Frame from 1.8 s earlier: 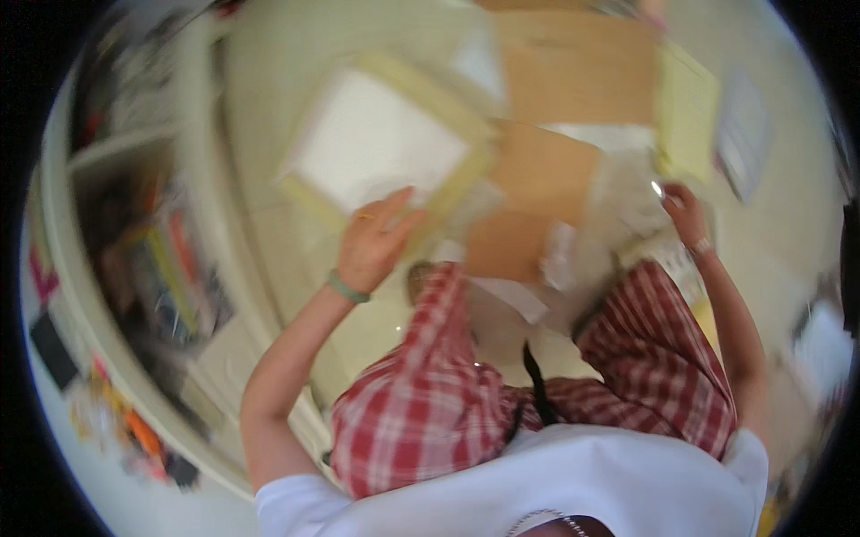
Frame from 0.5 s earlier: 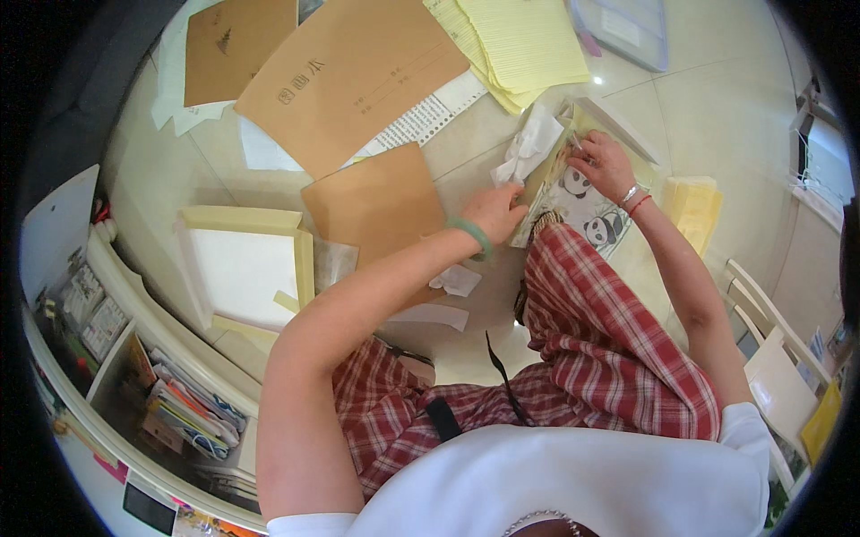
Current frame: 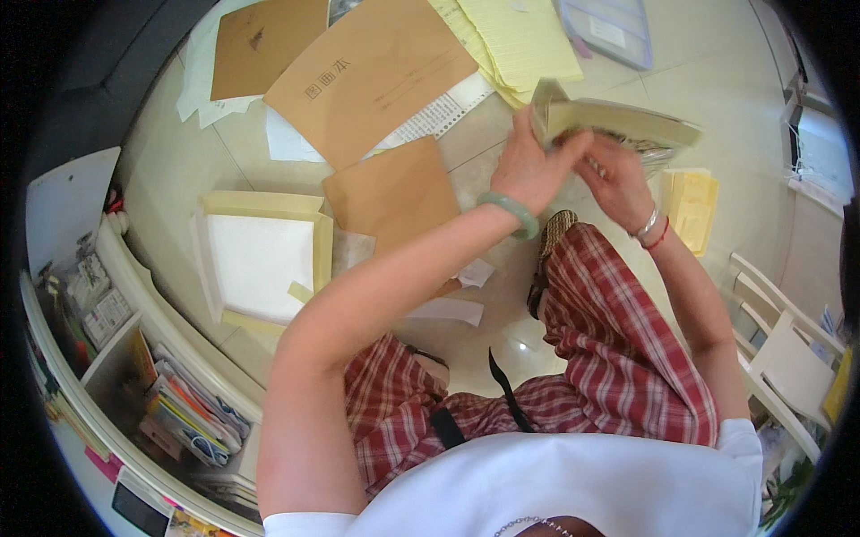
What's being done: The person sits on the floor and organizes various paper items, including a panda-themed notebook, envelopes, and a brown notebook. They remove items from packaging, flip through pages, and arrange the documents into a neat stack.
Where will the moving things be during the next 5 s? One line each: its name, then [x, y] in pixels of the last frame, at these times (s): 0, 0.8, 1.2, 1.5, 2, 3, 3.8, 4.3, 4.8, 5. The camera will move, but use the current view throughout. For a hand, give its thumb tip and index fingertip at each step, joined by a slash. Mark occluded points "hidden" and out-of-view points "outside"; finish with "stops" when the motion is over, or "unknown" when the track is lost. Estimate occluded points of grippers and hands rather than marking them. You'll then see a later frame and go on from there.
panda-printed box lid: [611, 128] [512, 173] [634, 124] [602, 99] [608, 278] [579, 305] [532, 272] [531, 290] [529, 307] [464, 276]
torn olive box tray with white inside: [632, 114] [588, 22] [585, 59] [582, 88] [573, 141] stops
clear plastic wrap: [632, 154] [527, 204] [401, 245] [484, 334] [361, 446] stops
left hand: [577, 140]/[537, 116] [436, 136]/[435, 76] [315, 228]/[324, 223] [451, 192]/[456, 172] [486, 240]/[492, 178] [527, 346]/[492, 334] [490, 342]/[484, 244] [537, 347]/[508, 298] [484, 325]/[471, 285] [358, 244]/[348, 207]
right hand: [575, 158]/[575, 147] [518, 95]/[533, 76] [726, 85]/[716, 76] [695, 84]/[680, 75] [806, 231]/[682, 151] [648, 364]/[660, 287] [672, 152]/[641, 93] [576, 326]/[611, 263] [581, 309]/[626, 271] [607, 235]/[607, 178]

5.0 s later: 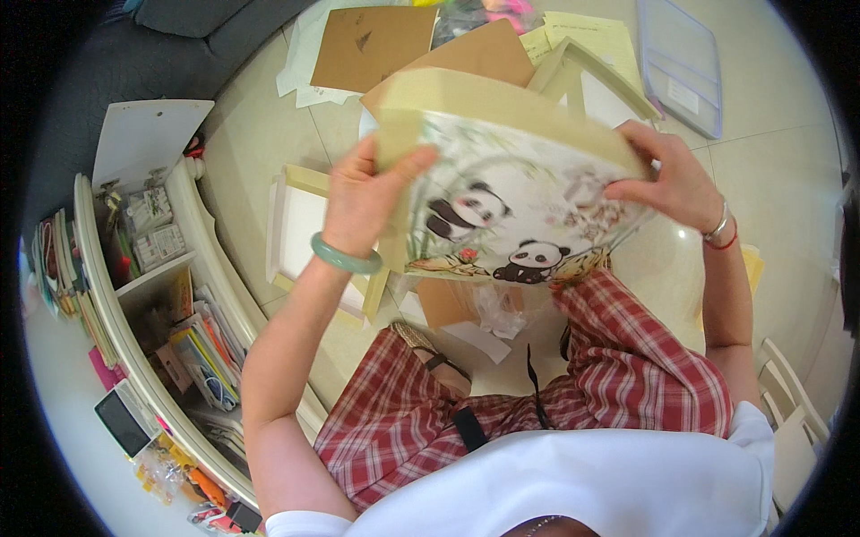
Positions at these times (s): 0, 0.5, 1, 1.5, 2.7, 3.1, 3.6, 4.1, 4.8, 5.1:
panda-printed box lid: [511, 188] [508, 251] [519, 269] [481, 242] [421, 135] [391, 223] [402, 221] [408, 224] [406, 224] [413, 221]
flattened white and olive box lid: [306, 235] [306, 235] [306, 235] [306, 235] [294, 235] [291, 212] [286, 212] [309, 229] [436, 176] [440, 171]
left hand: [437, 163]/[432, 141] [471, 180]/[441, 125] [534, 212]/[505, 206] [421, 210]/[423, 208] [278, 249]/[286, 253] [331, 234]/[346, 238] [362, 248]/[360, 240] [370, 259]/[367, 260] [373, 263]/[371, 270] [386, 264]/[381, 263]
right hand: [609, 193]/[613, 158] [572, 239]/[560, 210] [546, 210]/[564, 197] [571, 191]/[578, 185] [569, 86]/[556, 78] [463, 165]/[456, 151] [494, 164]/[489, 147] [491, 149]/[499, 122] [499, 184]/[525, 148] [511, 170]/[526, 148]

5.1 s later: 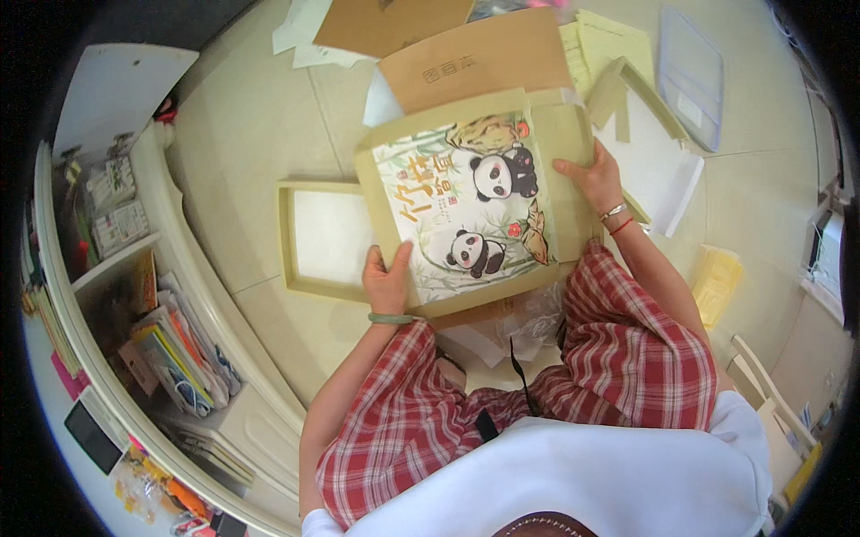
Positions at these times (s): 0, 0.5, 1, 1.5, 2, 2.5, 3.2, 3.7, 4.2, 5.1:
panda-printed box lid: [460, 204] [512, 193] [508, 187] stops
flattened white and olive box lid: [564, 161] [601, 130] [650, 111] stops
torn olive box tray with white inside: [642, 145] [642, 145] [679, 113] [743, 67] [547, 163] [571, 178] [549, 217] [555, 238] [566, 287] [535, 224]
left hand: [408, 248]/[399, 246] [502, 262]/[521, 218] [491, 260]/[506, 217] [481, 220]/[488, 196] [438, 191]/[420, 179] [432, 189]/[428, 181] [477, 153]/[470, 116] [492, 180]/[482, 137] [491, 218]/[472, 202] [432, 161]/[397, 125]
right hand: [557, 162]/[569, 142] [590, 167]/[599, 156] [635, 182]/[634, 164] [668, 183]/[663, 171] [536, 248]/[527, 223] [568, 177]/[576, 124] [514, 156]/[526, 131] [501, 186]/[512, 151] [534, 193]/[532, 178] [536, 169]/[558, 175]

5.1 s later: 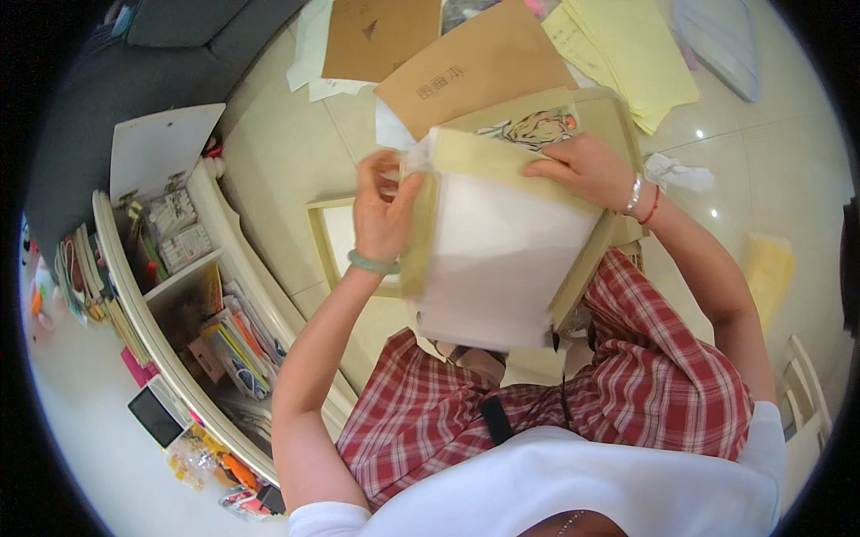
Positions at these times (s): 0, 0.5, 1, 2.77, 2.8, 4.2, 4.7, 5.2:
torn olive box tray with white inside: [500, 242] [490, 217] [505, 217] [534, 220] [539, 205] [527, 189] [531, 178] [517, 175]
left hand: [434, 178]/[403, 149] [421, 160]/[410, 165] [488, 128]/[468, 118] [493, 148]/[476, 154] [496, 138]/[479, 139] [451, 215]/[451, 177] [505, 234]/[512, 175] [491, 215]/[487, 167]
right hand: [530, 176]/[560, 176] [545, 151]/[551, 118] [515, 135]/[524, 122] [621, 172]/[623, 175] [620, 167]/[625, 170] [586, 169]/[579, 135] [540, 139]/[519, 105] [533, 123]/[520, 89]

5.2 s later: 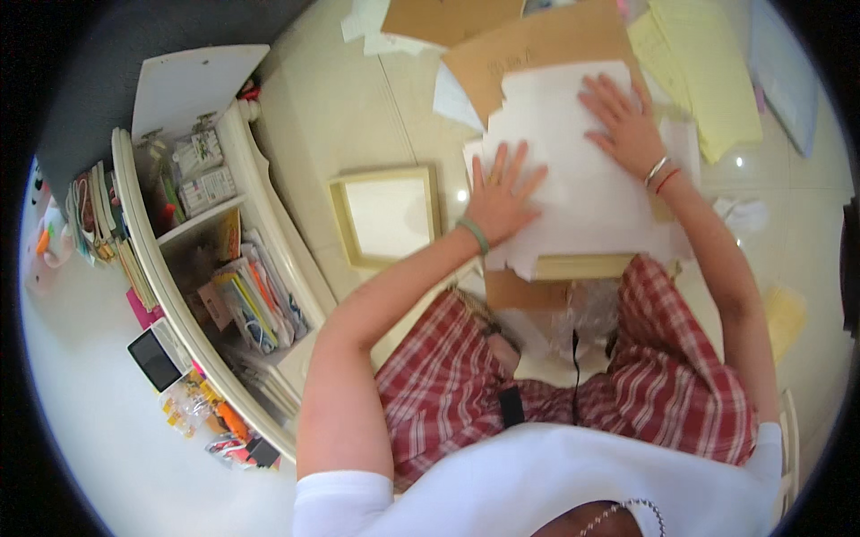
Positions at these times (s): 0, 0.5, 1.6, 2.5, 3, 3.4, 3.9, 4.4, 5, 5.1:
olive box tray with white inside: [387, 217] [387, 217] [382, 212] [530, 233] [559, 274] [563, 262] [565, 257] [555, 257] [562, 277] [564, 251]
white cardboard strip: hidden [432, 230] [622, 152] stops
left hand: [533, 213]/[538, 164] [441, 215]/[412, 202] [426, 218]/[406, 203] [486, 157]/[471, 123] [519, 184]/[512, 166] [531, 195]/[511, 158] [518, 195]/[488, 185] [506, 178]/[489, 145] [528, 206]/[520, 175] [525, 191]/[516, 171]
right hand: [592, 130]/[584, 93] [587, 166]/[585, 142] [614, 177]/[633, 172] [594, 207]/[600, 181] [577, 185]/[598, 179] [620, 158]/[619, 169] [640, 157]/[637, 158] [610, 197]/[617, 183] [596, 185]/[599, 179] [622, 162]/[617, 153]

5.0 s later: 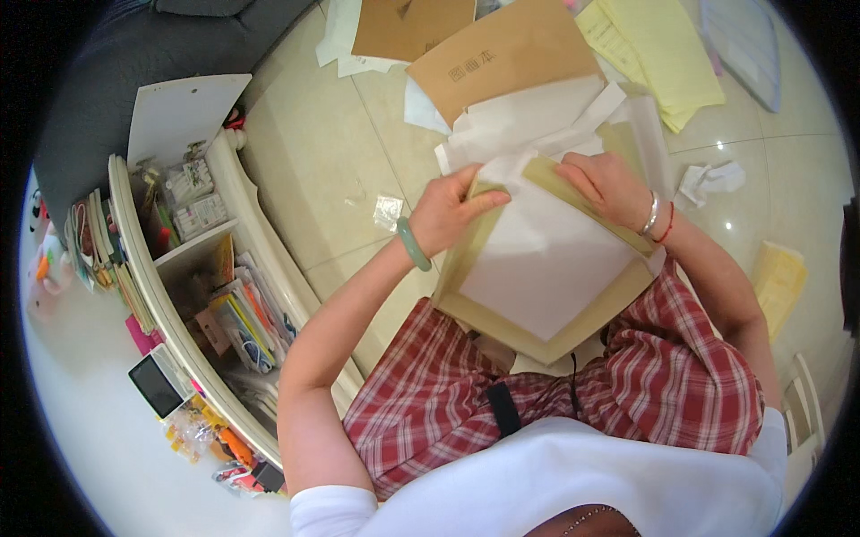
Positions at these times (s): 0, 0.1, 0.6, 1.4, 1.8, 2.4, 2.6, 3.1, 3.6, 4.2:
olive box tray with white inside: [540, 262] [538, 235] [550, 215] [554, 257] [539, 229] [552, 226] [544, 201] [535, 242] [529, 240] [495, 190]
left hand: [501, 198]/[492, 171] [496, 184]/[487, 167] [472, 170]/[455, 164] [520, 200]/[513, 186] [497, 168]/[494, 175] [459, 178]/[448, 191] [452, 174]/[443, 170] [508, 171]/[490, 155] [501, 192]/[491, 174] [450, 151]/[413, 115]
right hand: [564, 169]/[568, 165] [585, 142]/[581, 137] [630, 120]/[624, 123] [545, 180]/[560, 164] [556, 167]/[565, 129] [621, 108]/[622, 105] [635, 99]/[630, 100] [527, 181]/[533, 154] [555, 170]/[575, 158] [557, 122]/[550, 88]

